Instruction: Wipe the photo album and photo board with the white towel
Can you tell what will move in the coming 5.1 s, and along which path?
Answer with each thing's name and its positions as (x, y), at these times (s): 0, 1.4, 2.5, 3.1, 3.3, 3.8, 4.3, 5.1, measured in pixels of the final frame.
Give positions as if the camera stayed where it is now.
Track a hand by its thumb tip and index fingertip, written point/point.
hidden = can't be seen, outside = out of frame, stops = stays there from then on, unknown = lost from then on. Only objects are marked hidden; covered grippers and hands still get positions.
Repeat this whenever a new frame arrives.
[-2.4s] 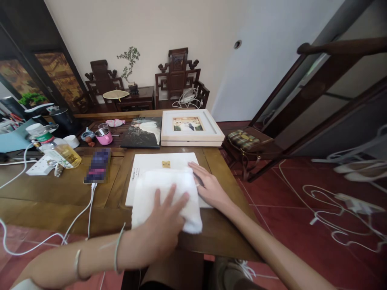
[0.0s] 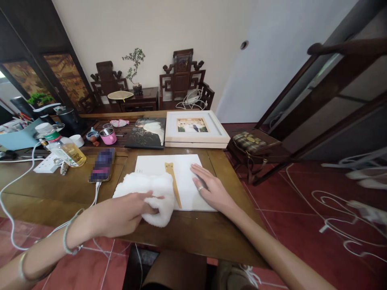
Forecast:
white towel: (145, 197) (185, 185) (179, 156) (169, 181) (167, 161) (169, 191) (155, 156) (139, 199)
left hand: (135, 213)/(150, 223) (205, 211)/(205, 205) (183, 163)/(185, 169) (175, 199)/(178, 198) (172, 171)/(180, 170) (179, 214)/(183, 209) (158, 164)/(167, 169) (135, 218)/(151, 222)
right hand: (194, 179)/(187, 168) (211, 165)/(200, 159) (196, 177)/(187, 171) stops

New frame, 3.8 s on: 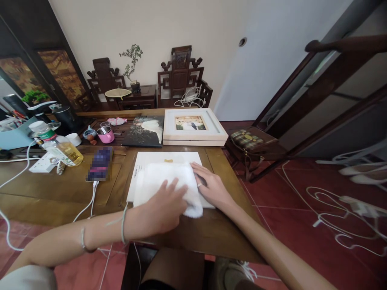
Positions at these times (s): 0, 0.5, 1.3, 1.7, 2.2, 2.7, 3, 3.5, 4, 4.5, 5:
white towel: (167, 189) (152, 154) (136, 198) (140, 170) (142, 178) (151, 203) (155, 164) (168, 198) (166, 174) (178, 154) (167, 153)
left hand: (177, 212)/(181, 207) (155, 162)/(164, 167) (133, 217)/(148, 220) (138, 189)/(154, 188) (140, 196)/(159, 191) (154, 235)/(168, 229) (158, 180)/(174, 176) (185, 234)/(188, 224) (170, 193)/(180, 191) (183, 154)/(187, 161) (174, 155)/(177, 160)

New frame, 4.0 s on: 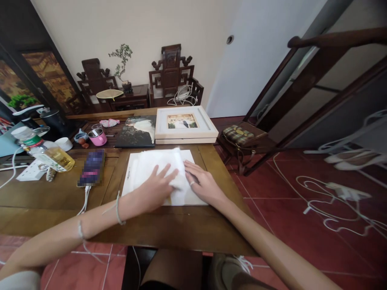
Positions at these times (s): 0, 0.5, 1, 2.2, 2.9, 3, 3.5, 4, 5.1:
white towel: (160, 174) (171, 154) (159, 153) (178, 204) (162, 196) (161, 204) (159, 175) (157, 162) (154, 198)
left hand: (164, 194)/(175, 190) (175, 154)/(180, 160) (166, 154)/(170, 159) (203, 234)/(201, 224) (179, 224)/(182, 213) (177, 232)/(181, 222) (167, 192)/(175, 189) (159, 178)/(172, 176) (156, 224)/(169, 222)
right hand: (186, 174)/(176, 167) (186, 174)/(178, 167) (186, 174)/(178, 167) (192, 166)/(184, 161) (188, 176)/(180, 165) stops

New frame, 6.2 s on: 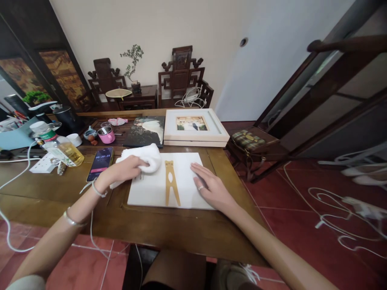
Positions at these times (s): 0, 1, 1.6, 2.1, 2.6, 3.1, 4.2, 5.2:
white towel: (138, 162) hidden (147, 166) (147, 163) (136, 205) (146, 160) (151, 192) (166, 173)

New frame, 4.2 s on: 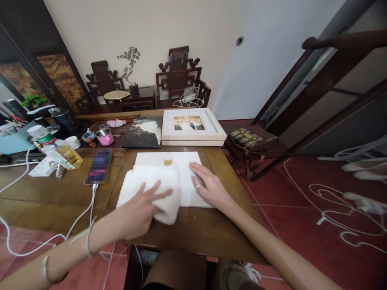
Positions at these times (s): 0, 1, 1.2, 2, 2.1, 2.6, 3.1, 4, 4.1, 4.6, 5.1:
white towel: (149, 193) (164, 173) (166, 161) (187, 194) (188, 203) (173, 159) (162, 155) (163, 159) (164, 183) (155, 154) (130, 158)
left hand: (143, 212)/(163, 214) (168, 192)/(182, 188) (169, 177)/(180, 175) (201, 223)/(207, 216) (208, 240)/(212, 230) (179, 166)/(184, 172) (171, 164)/(174, 166) (170, 168)/(177, 170) (174, 202)/(179, 199) (161, 157)/(166, 164) (129, 170)/(137, 175)
right hand: (192, 177)/(187, 166) (193, 178)/(186, 166) (193, 177)/(185, 166) (206, 164)/(196, 159) (207, 164)/(197, 158) (192, 176)/(185, 168) stops

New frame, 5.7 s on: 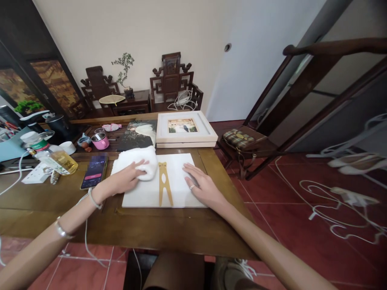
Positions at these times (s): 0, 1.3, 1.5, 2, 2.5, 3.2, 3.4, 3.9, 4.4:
white towel: (135, 165) (151, 191) (152, 168) (162, 188) (179, 190) (161, 169) (164, 162) (165, 179) (172, 156)
left hand: (135, 178)/(147, 179) (150, 210)/(172, 210) (156, 185)/(170, 182) (168, 210)/(180, 208) (201, 215)/(201, 208) (169, 180)/(173, 182) (172, 172)/(176, 174) (169, 185)/(173, 190) (180, 161)/(180, 166)
right hand: (186, 178)/(180, 169) (186, 178)/(181, 170) (186, 178)/(180, 170) (188, 177)/(181, 167) (196, 166)/(189, 161) (187, 178)/(180, 168) (188, 177)/(180, 167) (189, 178)/(178, 169) (185, 178)/(178, 169)

